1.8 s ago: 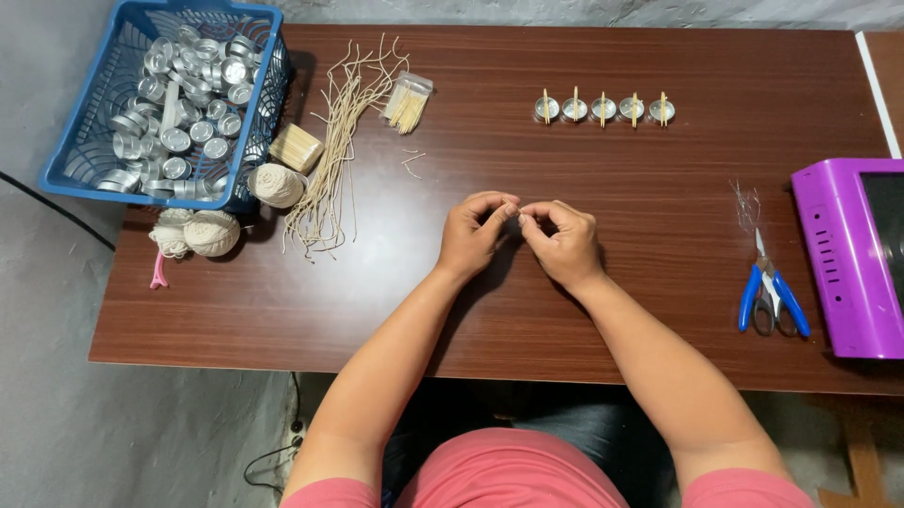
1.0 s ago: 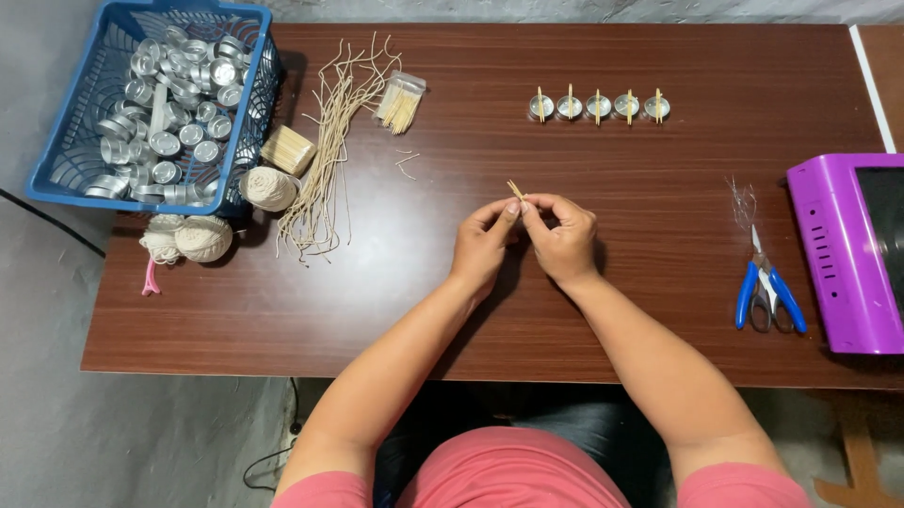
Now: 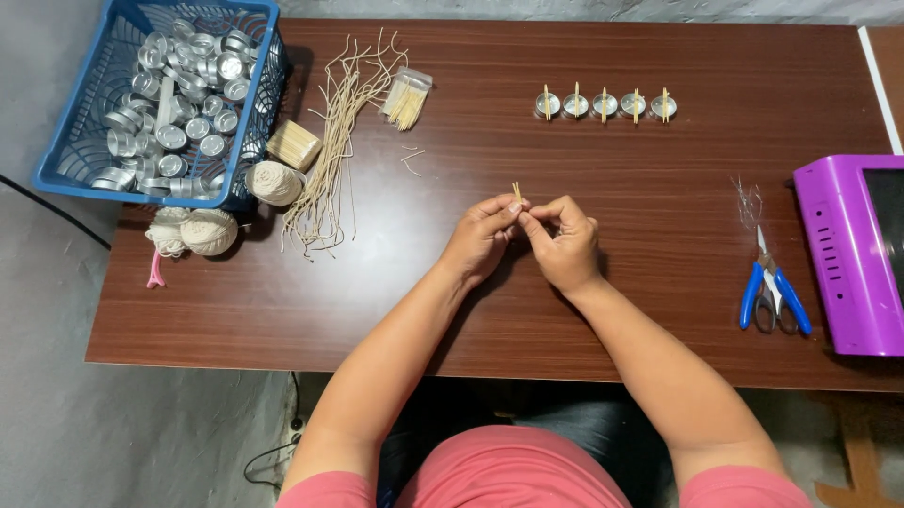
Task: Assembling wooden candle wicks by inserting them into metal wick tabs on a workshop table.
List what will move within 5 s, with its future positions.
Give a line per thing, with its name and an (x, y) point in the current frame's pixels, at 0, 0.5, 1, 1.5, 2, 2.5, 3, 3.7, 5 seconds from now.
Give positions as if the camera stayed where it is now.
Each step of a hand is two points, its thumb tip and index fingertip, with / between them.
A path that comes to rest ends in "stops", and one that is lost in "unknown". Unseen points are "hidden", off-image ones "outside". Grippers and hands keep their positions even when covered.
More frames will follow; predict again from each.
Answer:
pair of thin wooden sticks: (517, 198) (512, 193) (515, 194) (519, 195) (519, 195) (520, 196) (529, 201) (536, 213) (545, 229)
thin piece of wire: hidden hidden hidden hidden hidden (753, 194) (653, 168) (550, 200) hidden
left hand: (518, 204)/(526, 199) (513, 200)/(518, 200) (514, 205)/(520, 204) (518, 206)/(522, 205) (518, 205)/(524, 206) (518, 205)/(523, 207) (525, 210)/(531, 214) (532, 219)/(535, 224) (534, 231)/(536, 238)
right hand: (526, 216)/(535, 215) (585, 198)/(581, 189) (736, 177)/(738, 184) (755, 195)/(756, 197) (762, 190)/(756, 195) (778, 192)/(760, 197) (662, 169)/(661, 157) (554, 206)/(552, 187) (544, 240)/(536, 224)

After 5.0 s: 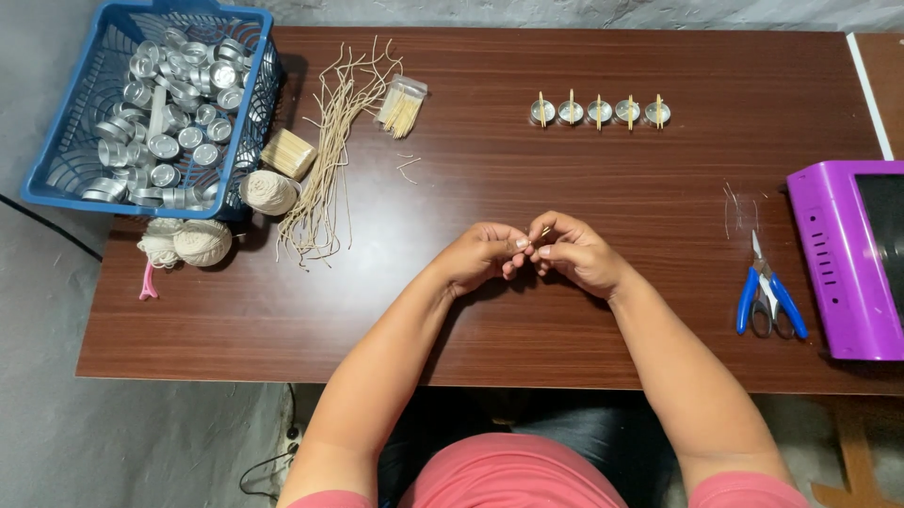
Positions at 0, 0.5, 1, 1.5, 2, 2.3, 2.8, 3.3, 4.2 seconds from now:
right hand: (537, 250)/(529, 234) (536, 241)/(528, 233) (530, 247)/(526, 233) (536, 247)/(535, 232) (532, 248)/(531, 232) (537, 250)/(536, 240) (538, 246)/(535, 237) (539, 242)/(532, 237) (549, 225)/(547, 223)

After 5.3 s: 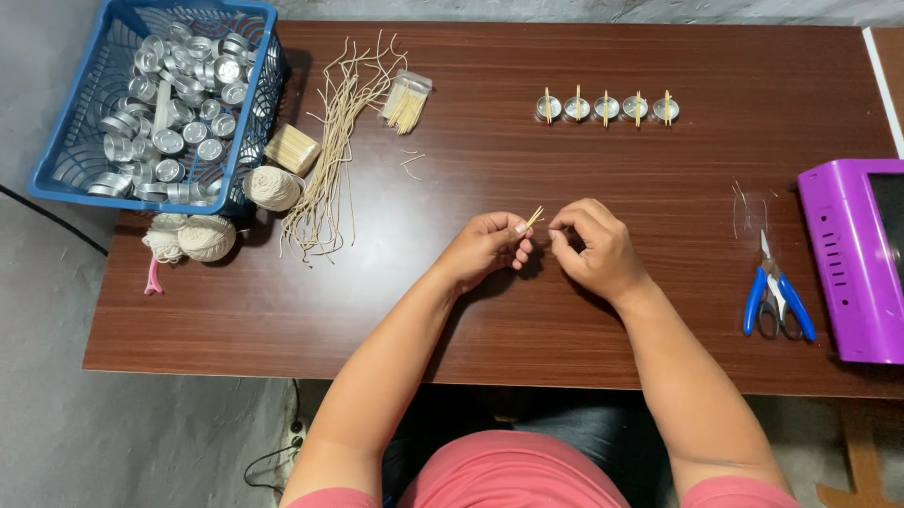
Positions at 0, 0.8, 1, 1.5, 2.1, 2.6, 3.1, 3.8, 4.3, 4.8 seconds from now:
left hand: (527, 227)/(533, 234) (523, 222)/(529, 228) (523, 221)/(529, 227) (530, 226)/(532, 233) (532, 231)/(534, 241) (531, 228)/(537, 236) (532, 228)/(536, 233) (531, 228)/(535, 218) (530, 223)/(530, 215) (523, 217)/(526, 212)
right hand: (553, 228)/(552, 228) (547, 231)/(544, 229) (545, 231)/(545, 229) (548, 230)/(542, 219) (543, 231)/(542, 230) (543, 224)/(545, 225) (543, 223)/(542, 219) (542, 225)/(542, 222) stops

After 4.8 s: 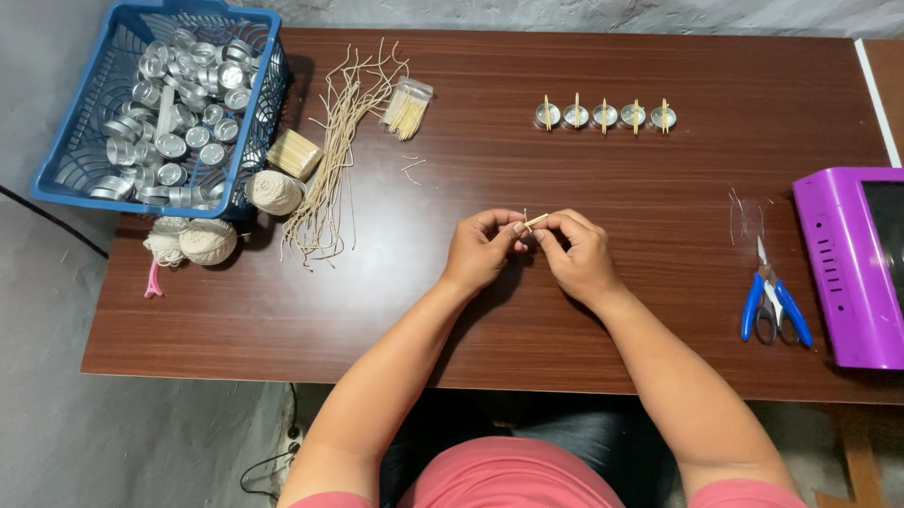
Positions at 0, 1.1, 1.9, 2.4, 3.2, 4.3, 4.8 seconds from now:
pair of thin wooden sticks: (533, 223) (550, 258) (538, 222) (533, 225) (547, 245) (550, 252) (547, 252)
short piece of wick string: (525, 217) (548, 265) (534, 222) (528, 219) (547, 251) stops
left hand: (523, 223)/(525, 217) (543, 255)/(549, 254) (524, 224)/(530, 221) (524, 225)/(527, 219) (539, 244)/(545, 240) (538, 250)/(525, 226) (536, 250)/(522, 230)
right hand: (537, 229)/(534, 228) (552, 255)/(551, 257) (539, 231)/(537, 234) (545, 230)/(554, 222) (550, 237)/(550, 243) (551, 244)/(533, 241) (554, 247)/(535, 241)

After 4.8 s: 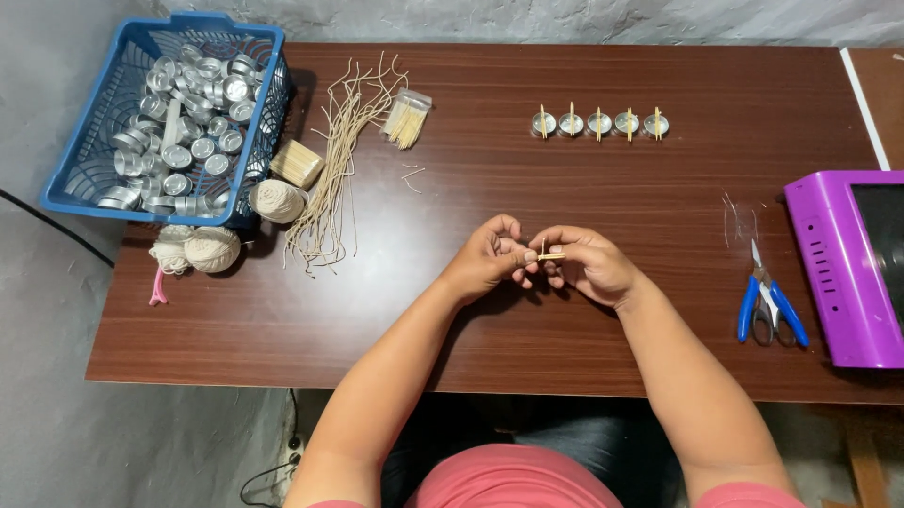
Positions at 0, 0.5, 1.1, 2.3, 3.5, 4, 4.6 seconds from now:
pair of thin wooden sticks: (545, 257) (544, 256) (546, 258) (539, 238) stops
short piece of wick string: (544, 248) (543, 248) (541, 249) (536, 241) (529, 236) stops
right hand: (552, 252)/(533, 246) (545, 251)/(536, 250) (549, 241)/(543, 232) (550, 230)/(543, 228) (533, 242)/(531, 238) (533, 247)/(532, 241) (534, 252)/(526, 221)

